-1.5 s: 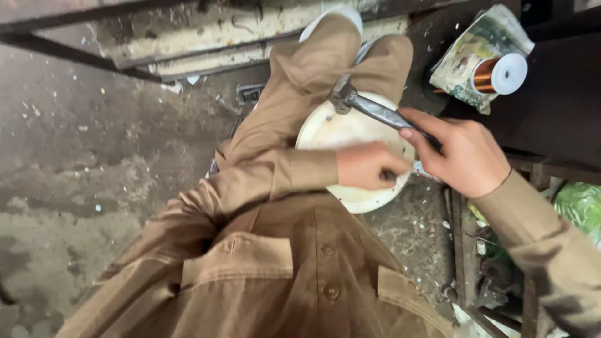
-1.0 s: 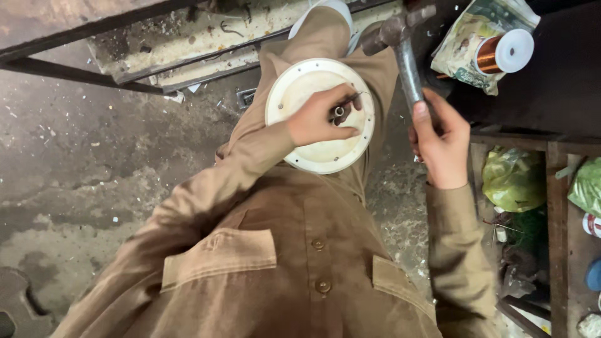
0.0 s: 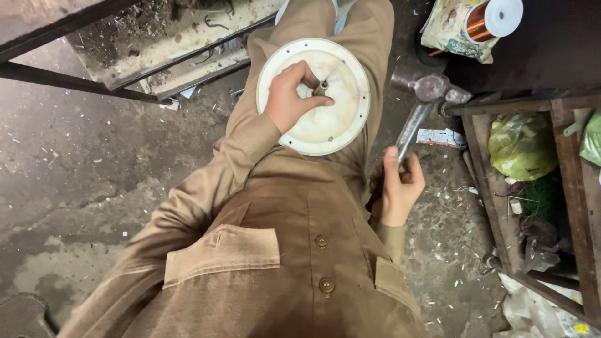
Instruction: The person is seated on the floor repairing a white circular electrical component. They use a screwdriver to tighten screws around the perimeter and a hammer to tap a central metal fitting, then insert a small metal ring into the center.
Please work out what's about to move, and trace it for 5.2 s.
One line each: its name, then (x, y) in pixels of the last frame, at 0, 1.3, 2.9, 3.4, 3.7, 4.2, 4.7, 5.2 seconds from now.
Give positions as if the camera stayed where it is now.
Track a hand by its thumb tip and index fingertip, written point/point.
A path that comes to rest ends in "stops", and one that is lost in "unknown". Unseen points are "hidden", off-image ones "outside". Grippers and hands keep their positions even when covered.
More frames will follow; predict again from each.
metal ball-peen hammer: (413, 125) (339, 31) (348, 32) stops
teal-handled screwdriver: hidden hidden outside (397, 48) (389, 47) (393, 46) (387, 45) (385, 32)
left hand: (331, 105)/(313, 83) (336, 108)/(335, 87) (339, 103)/(321, 83) (334, 103)/(334, 87) (335, 106)/(332, 90) (335, 105)/(336, 90) (351, 58)/(362, 43) (352, 60)/(360, 47)
right hand: (392, 148)/(387, 156) (351, 40)/(367, 34) outside (383, 37)/(400, 38) (372, 41)/(390, 41) (372, 39)/(392, 41) (367, 41)/(388, 37) (366, 28)/(383, 27)

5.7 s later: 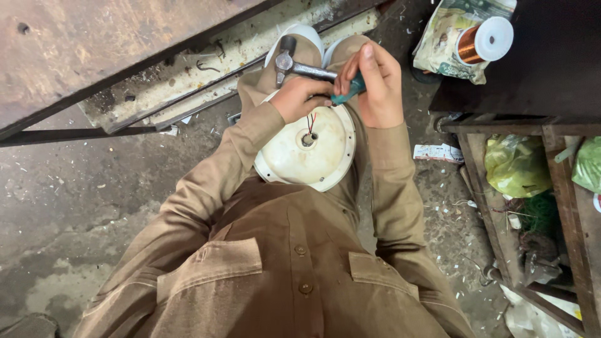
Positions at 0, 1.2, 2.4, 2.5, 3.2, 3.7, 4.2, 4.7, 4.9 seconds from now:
white round fan motor housing: (304, 140) (302, 141) (310, 140) (310, 143) (310, 146) stops
teal-handled screwdriver: (348, 91) (357, 94) (370, 187) (365, 190) (359, 194) (358, 196) (353, 195) (341, 196) (341, 197)
left hand: (330, 106)/(336, 92) (312, 107)/(324, 89) (320, 152)/(313, 139) (325, 154)/(312, 140) (322, 156)/(323, 143) (323, 159)/(323, 146) (324, 161)/(322, 146) (327, 158)/(324, 145) (329, 154)/(328, 141)
right hand: (371, 46)/(356, 74) (383, 67)/(351, 94) (414, 175)/(379, 184) (410, 179)/(378, 184) (378, 179)/(358, 194) (373, 179)/(355, 194) (362, 181)/(349, 195) (345, 184)/(339, 198) (349, 185)/(337, 193)

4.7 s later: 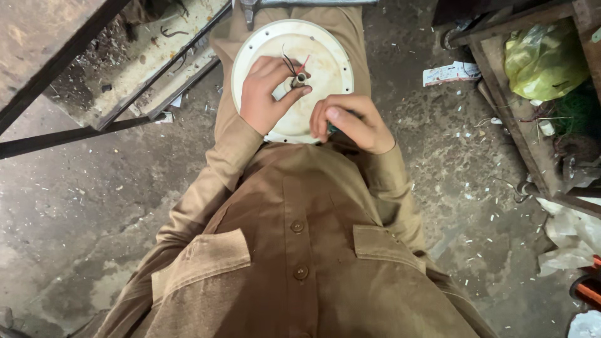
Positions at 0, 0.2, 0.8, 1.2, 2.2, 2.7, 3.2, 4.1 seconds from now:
white round fan motor housing: (292, 82) (291, 82) (290, 80) (298, 72) (299, 71) (302, 69) (301, 67) (308, 70)
teal-handled screwdriver: (332, 128) (332, 130) (353, 113) (358, 101) (240, 61) (244, 58) (240, 70) (247, 70)
left hand: (309, 92)/(301, 76) (311, 87)/(306, 71) (307, 85)/(303, 72) (282, 88)/(264, 55) (248, 94)/(244, 77) (255, 94)/(238, 68) (251, 95)/(237, 75) (264, 104)/(246, 70)
right hand: (332, 110)/(330, 132) (338, 111)/(327, 128) (384, 95)/(355, 103) (401, 70)/(356, 97) (228, 14)/(235, 38) (222, 19)/(234, 51) (218, 46)/(224, 73) (242, 43)/(235, 68)

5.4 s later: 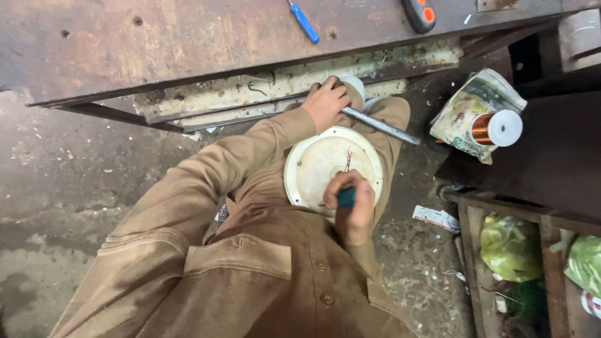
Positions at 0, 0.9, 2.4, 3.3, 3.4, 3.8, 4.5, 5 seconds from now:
teal-handled screwdriver: (345, 198) (420, 226) outside stops
gray ring bracket: hidden hidden outside outside outside outside outside (319, 33)
tiny metal screw: hidden hidden outside outside outside hidden hidden (336, 38)
left hand: (342, 119)/(346, 105) (307, 52)/(305, 47) (302, 122)/(303, 108) outside outside outside outside (292, 50)/(310, 12)
right hand: (367, 178)/(338, 186) (478, 215)/(454, 213) outside outside outside outside outside (341, 47)/(366, 44)

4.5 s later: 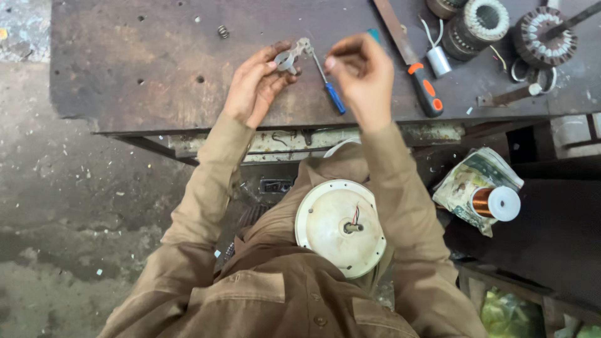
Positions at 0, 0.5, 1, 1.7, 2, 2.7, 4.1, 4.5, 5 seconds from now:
gray ring bracket: (293, 55) (365, 126) (407, 189) (404, 258) (398, 278) (389, 262) (359, 248) stops
tiny metal screw: hidden (379, 132) (420, 197) hidden hidden hidden hidden hidden hidden
left hand: (273, 63)/(286, 43) (340, 134)/(356, 108) (377, 191)/(399, 168) (376, 251)/(400, 239) (371, 270)/(393, 263) (371, 252)/(382, 241) (355, 263)/(355, 240) (357, 259)/(357, 240) (356, 259)/(352, 238)
right hand: (329, 59)/(337, 49) (381, 138)/(402, 140) (419, 200)/(440, 208) (407, 267)/(433, 250) (401, 284)/(422, 275) (399, 276)/(408, 265) (368, 254)/(374, 247) (369, 252)/(377, 248) (368, 256)/(371, 255)

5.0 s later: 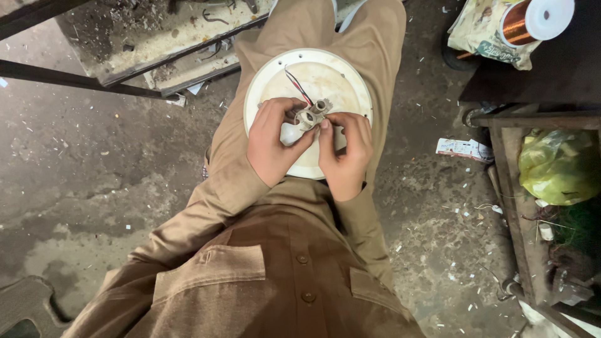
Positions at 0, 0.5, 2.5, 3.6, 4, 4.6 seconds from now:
small blue screwdriver: hidden hidden hidden (346, 176) (345, 172) (356, 165)

